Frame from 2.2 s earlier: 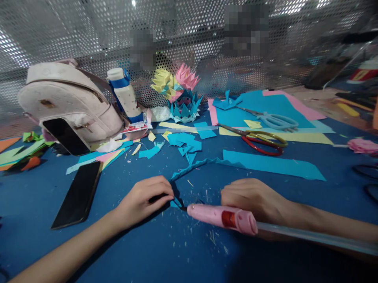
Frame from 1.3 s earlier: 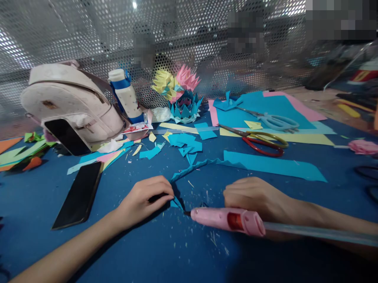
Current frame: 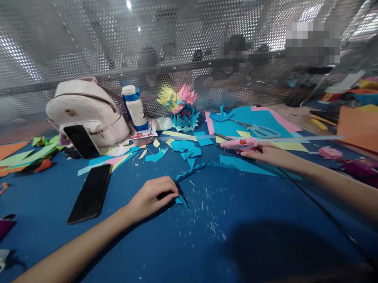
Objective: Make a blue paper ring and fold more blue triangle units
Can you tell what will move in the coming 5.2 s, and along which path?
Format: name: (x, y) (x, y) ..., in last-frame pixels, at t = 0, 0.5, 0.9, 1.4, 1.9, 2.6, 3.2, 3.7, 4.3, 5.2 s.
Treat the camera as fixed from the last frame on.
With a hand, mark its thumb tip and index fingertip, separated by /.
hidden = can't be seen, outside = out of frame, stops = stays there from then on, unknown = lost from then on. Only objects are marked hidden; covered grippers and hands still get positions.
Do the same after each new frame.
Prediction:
pink hot glue gun: (243, 145) (245, 153) (233, 166) (246, 140) (247, 145) stops
blue folded paper chain ring: (190, 171) (190, 172) (191, 170) (191, 171) (191, 171) (192, 171) (186, 163) (187, 166) (190, 170) (191, 170)
right hand: (239, 151)/(237, 150) (265, 163)/(260, 154) (248, 173)/(245, 169) (250, 149)/(253, 158) (249, 153)/(254, 160) (226, 164)/(228, 164) (203, 179)/(205, 176) (201, 184)/(195, 174) (206, 190)/(202, 192) (206, 192)/(204, 193)

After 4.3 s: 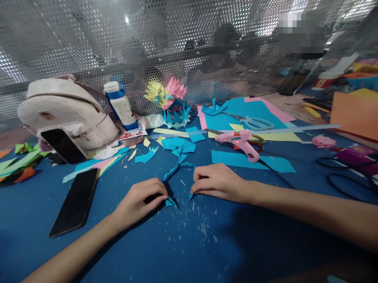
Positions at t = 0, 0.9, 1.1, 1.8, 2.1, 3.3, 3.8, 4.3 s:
blue folded paper chain ring: (179, 170) (179, 170) (181, 183) (186, 189) (186, 189) (183, 190) stops
left hand: (167, 196)/(169, 200) (169, 198)/(171, 202) (172, 198)/(173, 202) (174, 193)/(174, 199) (174, 192)/(175, 197) (177, 192)/(176, 196) (177, 192)/(176, 197) (178, 195)/(178, 199)
right hand: (195, 191)/(192, 192) (195, 193)/(194, 194) (191, 193)/(192, 193) (190, 192)/(193, 194) (190, 194)/(194, 194) (187, 197)/(191, 200) stops

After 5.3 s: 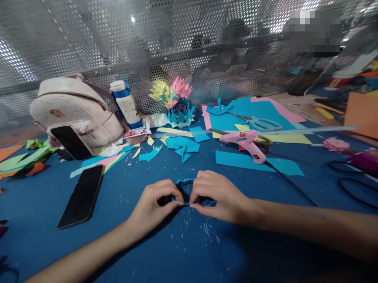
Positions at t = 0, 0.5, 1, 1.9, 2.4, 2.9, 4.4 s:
blue folded paper chain ring: (187, 192) (188, 188) (191, 200) (193, 202) (197, 206) (193, 189) (187, 189)
left hand: (185, 198)/(183, 204) (185, 209)/(184, 210) (184, 237)/(190, 224) (180, 232)/(191, 221) (179, 222)/(189, 214) (175, 194)/(180, 193) (181, 197)/(181, 203)

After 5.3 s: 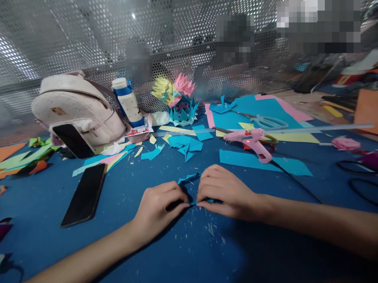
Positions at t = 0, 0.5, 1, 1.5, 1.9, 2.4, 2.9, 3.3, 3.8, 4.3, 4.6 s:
blue folded paper chain ring: (191, 190) (194, 191) (193, 190) (194, 186) (193, 188) (189, 189) (193, 188) (186, 214) (189, 214) (190, 196) (189, 197)
left hand: (189, 202)/(188, 205) (186, 201)/(189, 205) (186, 206)/(189, 197) (180, 196)/(185, 183) (178, 192)/(183, 184) (181, 192)/(180, 181) (179, 189)/(180, 180) (167, 179)/(177, 181) (172, 179)/(180, 180) (182, 202)/(193, 197) (186, 213)/(181, 212)
right hand: (198, 202)/(200, 202) (200, 211)/(199, 205) (202, 196)/(203, 198) (204, 183)/(206, 187) (207, 185)/(202, 187) (203, 191)/(206, 196) (213, 201)/(204, 195) (206, 180)/(198, 179) (209, 205)/(192, 205) (205, 207)/(200, 211) (209, 209)/(202, 212)

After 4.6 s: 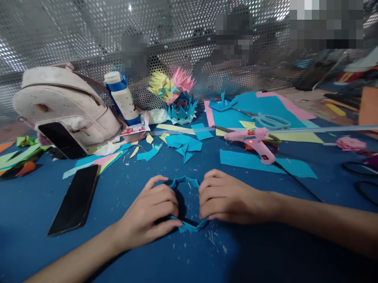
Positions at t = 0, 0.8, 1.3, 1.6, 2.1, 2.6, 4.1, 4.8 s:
blue folded paper chain ring: (188, 204) (188, 204) (184, 211) (184, 211) (186, 210) (186, 209) (190, 212) (196, 222)
left hand: (184, 223)/(179, 221) (184, 218)/(177, 220) (182, 218)/(180, 221) (182, 218)/(179, 221) (182, 217)/(178, 222) (182, 216)/(178, 220) (181, 223)/(180, 226) (185, 251)/(183, 236)
right hand: (210, 219)/(202, 220) (207, 216)/(200, 215) (214, 184)/(203, 192) (210, 193)/(193, 199) (204, 195)/(193, 199) (201, 201)/(195, 200) (213, 229)/(210, 220) (217, 236)/(221, 227)

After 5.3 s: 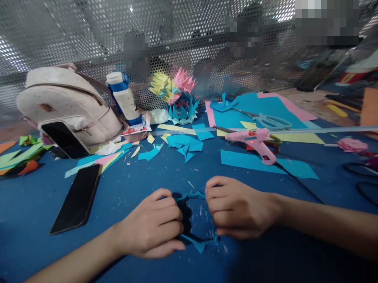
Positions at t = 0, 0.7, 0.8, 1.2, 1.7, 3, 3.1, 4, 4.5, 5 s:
blue folded paper chain ring: (197, 221) (196, 220) (196, 220) (185, 209) (186, 204) (184, 205) (184, 204) (183, 199) stops
left hand: (185, 247)/(183, 235) (186, 247)/(180, 235) (189, 249)/(180, 235) (188, 236)/(179, 231) (188, 234)/(187, 223) (185, 235)/(179, 224) (184, 236)/(178, 224) (183, 222)/(183, 218) (182, 219)/(183, 217) (186, 230)/(184, 216)
right hand: (218, 235)/(222, 227) (221, 235)/(222, 226) (223, 237)/(222, 225) (213, 233)/(201, 223) (214, 198)/(201, 207) (209, 205)/(199, 210) (210, 200)/(199, 208) (205, 196)/(199, 201) (206, 208)/(199, 208) (206, 190)/(200, 196)

